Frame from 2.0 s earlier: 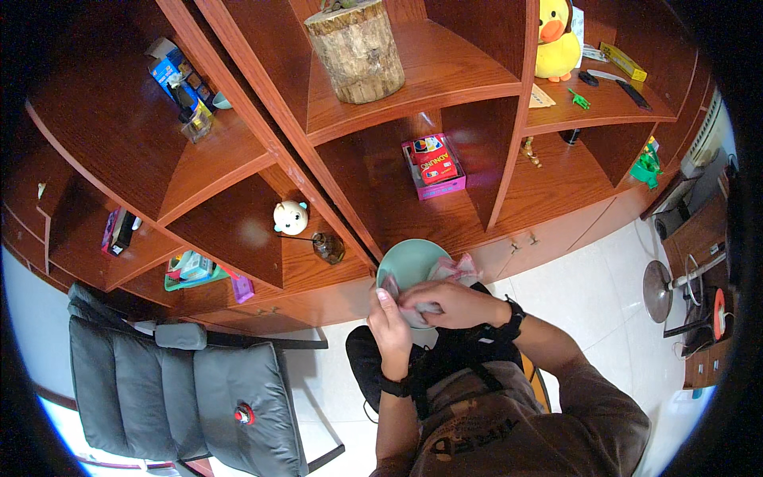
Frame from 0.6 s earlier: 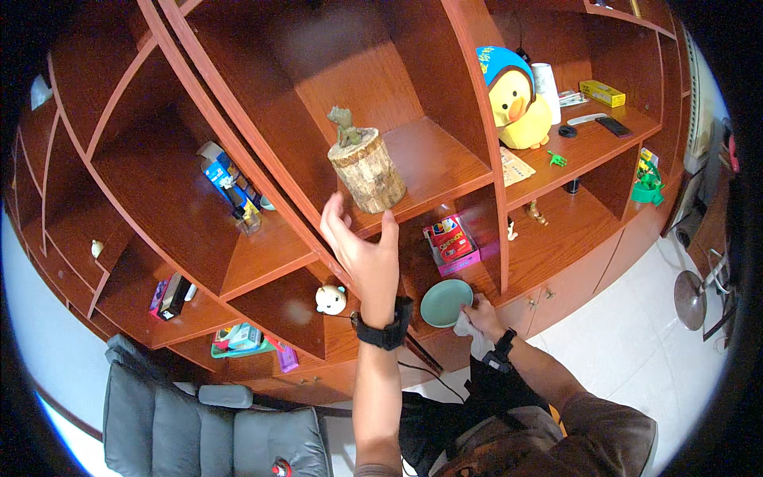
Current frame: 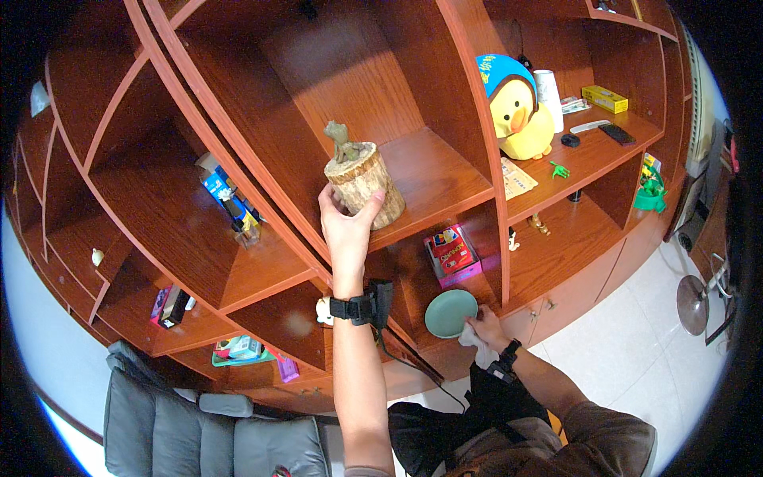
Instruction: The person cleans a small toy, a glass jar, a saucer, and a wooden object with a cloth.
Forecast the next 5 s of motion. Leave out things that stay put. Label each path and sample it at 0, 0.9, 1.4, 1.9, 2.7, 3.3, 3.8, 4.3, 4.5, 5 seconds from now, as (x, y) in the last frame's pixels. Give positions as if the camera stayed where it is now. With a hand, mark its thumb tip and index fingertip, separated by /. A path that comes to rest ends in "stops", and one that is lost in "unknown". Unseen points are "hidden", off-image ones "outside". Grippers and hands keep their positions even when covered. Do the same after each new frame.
wooden log ornament with figurines: (365, 185) (365, 214) (390, 320) (399, 348) (441, 383) (439, 386) (436, 384) (442, 381) stops
gray cloth with pink trim: (478, 345) (480, 347) (475, 336) (490, 336) (446, 327) (444, 340) (456, 305) (467, 332) (477, 333) (462, 325)
left hand: (385, 191)/(340, 179) (384, 230)/(339, 205) (386, 356)/(360, 313) (379, 379)/(370, 331) (421, 406)/(425, 356) (421, 406)/(426, 358) (421, 402)/(423, 356) (433, 401)/(428, 352) (438, 400)/(431, 352) (442, 397)/(433, 353)
right hand: (467, 316)/(477, 308) (469, 319)/(473, 314) (467, 300)/(475, 300) (485, 302)/(490, 303) (468, 334)/(444, 311) (456, 346)/(439, 323) (464, 294)/(453, 290) (461, 342)/(442, 325) (470, 341)/(450, 328) (465, 334)/(441, 323)

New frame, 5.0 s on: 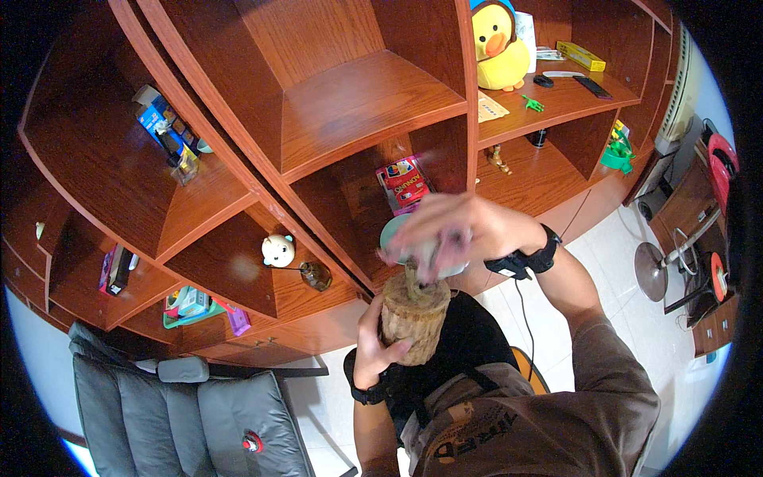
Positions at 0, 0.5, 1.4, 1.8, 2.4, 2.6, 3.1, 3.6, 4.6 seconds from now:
wooden log ornament with figurines: (415, 320) (422, 319) (394, 303) (403, 302) (401, 302) (406, 302) (410, 307) (394, 305) (390, 313)
gray cloth with pink trim: (435, 253) (451, 258) (475, 214) (456, 278) (460, 273) (465, 268) (465, 276) (472, 275) (450, 267)
left hand: (413, 341)/(397, 290) (423, 338)/(404, 291) (415, 322)/(362, 292) (427, 319)/(370, 290) (427, 318)/(370, 289) (427, 319)/(371, 291) (430, 323)/(373, 293) (420, 326)/(360, 292) (408, 339)/(358, 298)
right hand: (439, 264)/(410, 250) (435, 261)/(418, 251) (463, 196)/(461, 175) (446, 276)/(427, 260) (443, 297)/(429, 262) (445, 296)/(436, 261) (451, 279)/(439, 262) (457, 270)/(447, 262) (444, 261)/(416, 258)

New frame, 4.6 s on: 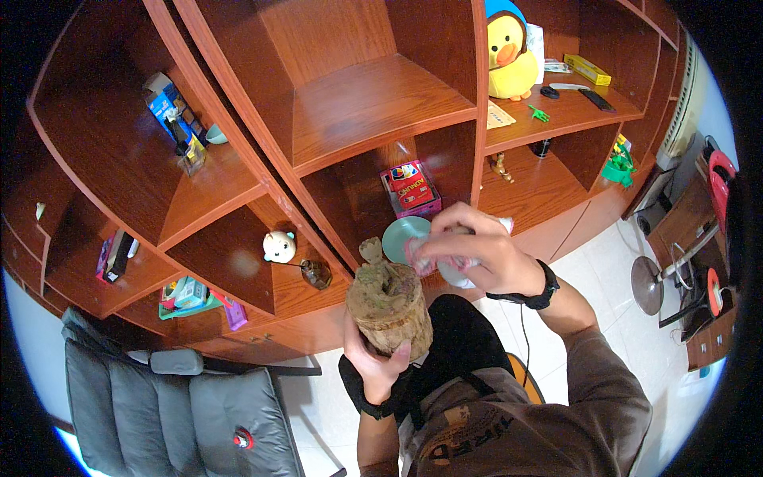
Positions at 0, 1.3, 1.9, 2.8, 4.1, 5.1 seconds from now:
wooden log ornament with figurines: (391, 312) (445, 344) (411, 329) (370, 320) (364, 325) (377, 332)
gray cloth with pink trim: (454, 267) (433, 280) (439, 261) (427, 286) (412, 325) (443, 298)
left hand: (409, 338)/(360, 296) (447, 379)/(420, 316) (416, 360)/(383, 312) (346, 343)/(352, 305) (328, 347)/(356, 304) (336, 355)/(359, 307)
right hand: (448, 262)/(422, 257) (447, 294)/(424, 302) (424, 232)/(417, 217) (415, 267)/(411, 247) (416, 330)/(394, 325) (430, 290)/(427, 271)

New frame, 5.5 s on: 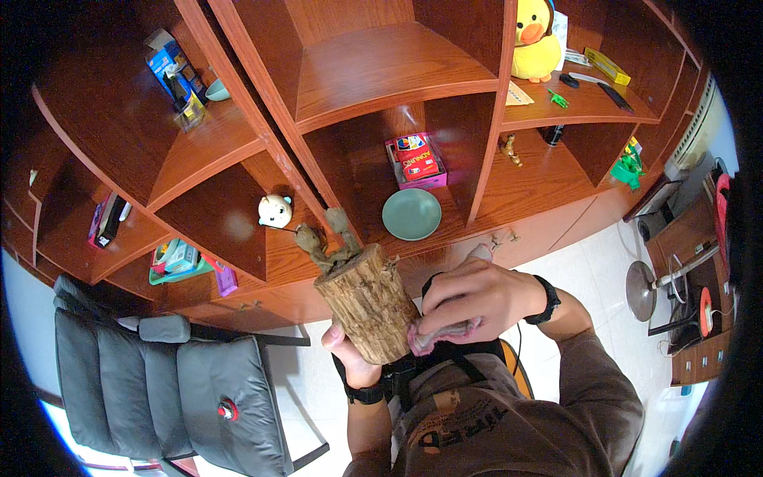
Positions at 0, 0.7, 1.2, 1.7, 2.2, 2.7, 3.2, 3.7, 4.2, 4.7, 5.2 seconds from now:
wooden log ornament with figurines: (370, 304) (376, 289) (389, 291) (392, 289) (387, 281) (386, 280) (375, 274) (372, 274) (386, 278) (378, 277) (380, 268)
gray cloth with pink trim: (444, 332) (440, 325) (450, 258) (447, 258) (443, 283) (447, 287) (442, 283) (429, 313) (441, 265) (443, 267) (447, 284)
left hand: (327, 328)/(355, 277) (364, 308)/(361, 274) (390, 303)/(369, 275) (396, 301)/(370, 275) (388, 301)/(358, 268) (364, 302)/(358, 267) (359, 293)/(352, 265) (367, 292)/(342, 268) (380, 294)/(347, 270) (373, 292)/(342, 270) (347, 297)/(348, 266)
right hand: (442, 333)/(431, 331) (442, 324)/(431, 319) (439, 259)/(435, 243) (436, 253)/(438, 237) (426, 271)/(426, 257) (430, 267)/(428, 253) (430, 277)/(422, 261) (433, 321)/(420, 314) (427, 261)/(422, 246) (429, 270)/(423, 256) (427, 270)/(423, 262)

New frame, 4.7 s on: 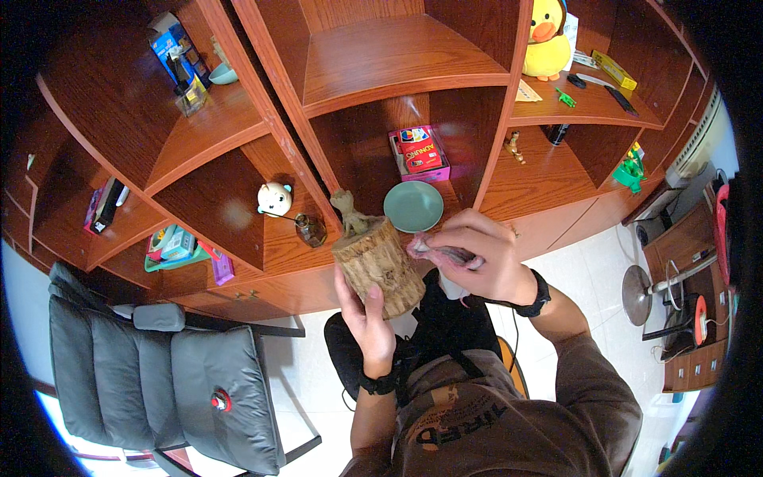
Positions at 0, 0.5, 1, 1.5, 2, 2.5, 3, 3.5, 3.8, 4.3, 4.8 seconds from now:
wooden log ornament with figurines: (379, 268) (382, 260) (378, 262) (369, 259) (358, 260) (373, 266) (384, 271) (386, 266) (395, 262) (394, 266) (382, 267)
gray cloth with pink trim: (448, 260) (450, 277) (445, 273) (429, 267) (427, 309) (430, 282) (454, 248) (446, 284) (445, 288) (437, 300) (446, 280)
left hand: (374, 284)/(342, 260) (348, 288)/(349, 256) (345, 284)/(341, 252) (366, 288)/(329, 256) (362, 286)/(317, 259) (386, 292)/(330, 262) (398, 297)/(339, 265) (373, 306)/(340, 263) (377, 293)/(345, 259) (375, 294)/(354, 260) (366, 296)/(355, 260)
right hand: (433, 262)/(428, 247) (431, 263)/(427, 254) (427, 269)/(423, 257) (424, 265)/(416, 251) (425, 314)/(410, 307) (419, 278)/(416, 269) (445, 225)/(448, 206) (435, 252)/(431, 239) (435, 244)/(430, 232) (433, 246)/(430, 233) (432, 249)/(426, 234)

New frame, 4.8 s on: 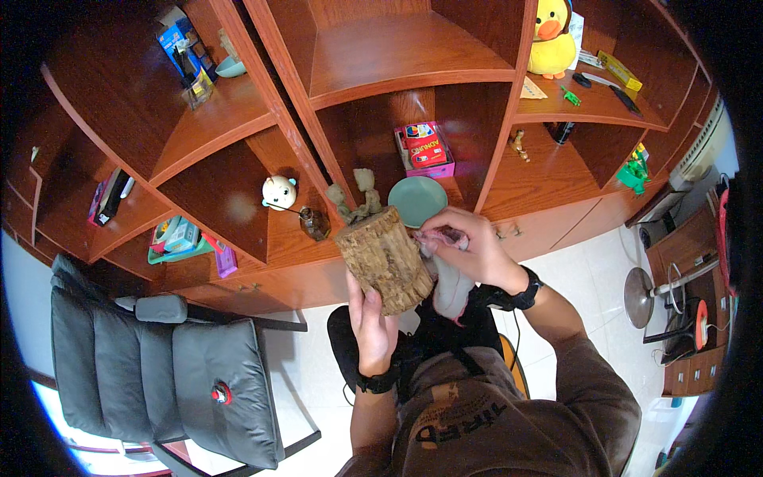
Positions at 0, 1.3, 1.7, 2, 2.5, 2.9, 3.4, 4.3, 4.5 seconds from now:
wooden log ornament with figurines: (385, 261) (387, 260) (367, 259) (381, 255) (407, 261) (384, 265) (361, 243) (347, 245) (328, 238)
gray cloth with pink trim: (448, 274) (448, 254) (457, 267) (438, 291) (442, 305) (449, 276) (415, 266) (438, 285) (440, 270)
left hand: (369, 289)/(358, 253) (411, 287)/(343, 254) (385, 284)/(323, 261) (400, 288)/(350, 256) (391, 293)/(363, 258) (353, 290)/(371, 260) (340, 269)/(361, 238) (310, 268)/(333, 228) (286, 264)/(313, 219)
right hand: (435, 244)/(429, 228) (434, 250)/(434, 238) (445, 240)/(445, 225) (426, 254)/(423, 240) (436, 250)/(429, 235) (436, 250)/(428, 237) (416, 273)/(419, 264) (450, 257)/(458, 238) (455, 241)/(462, 218)

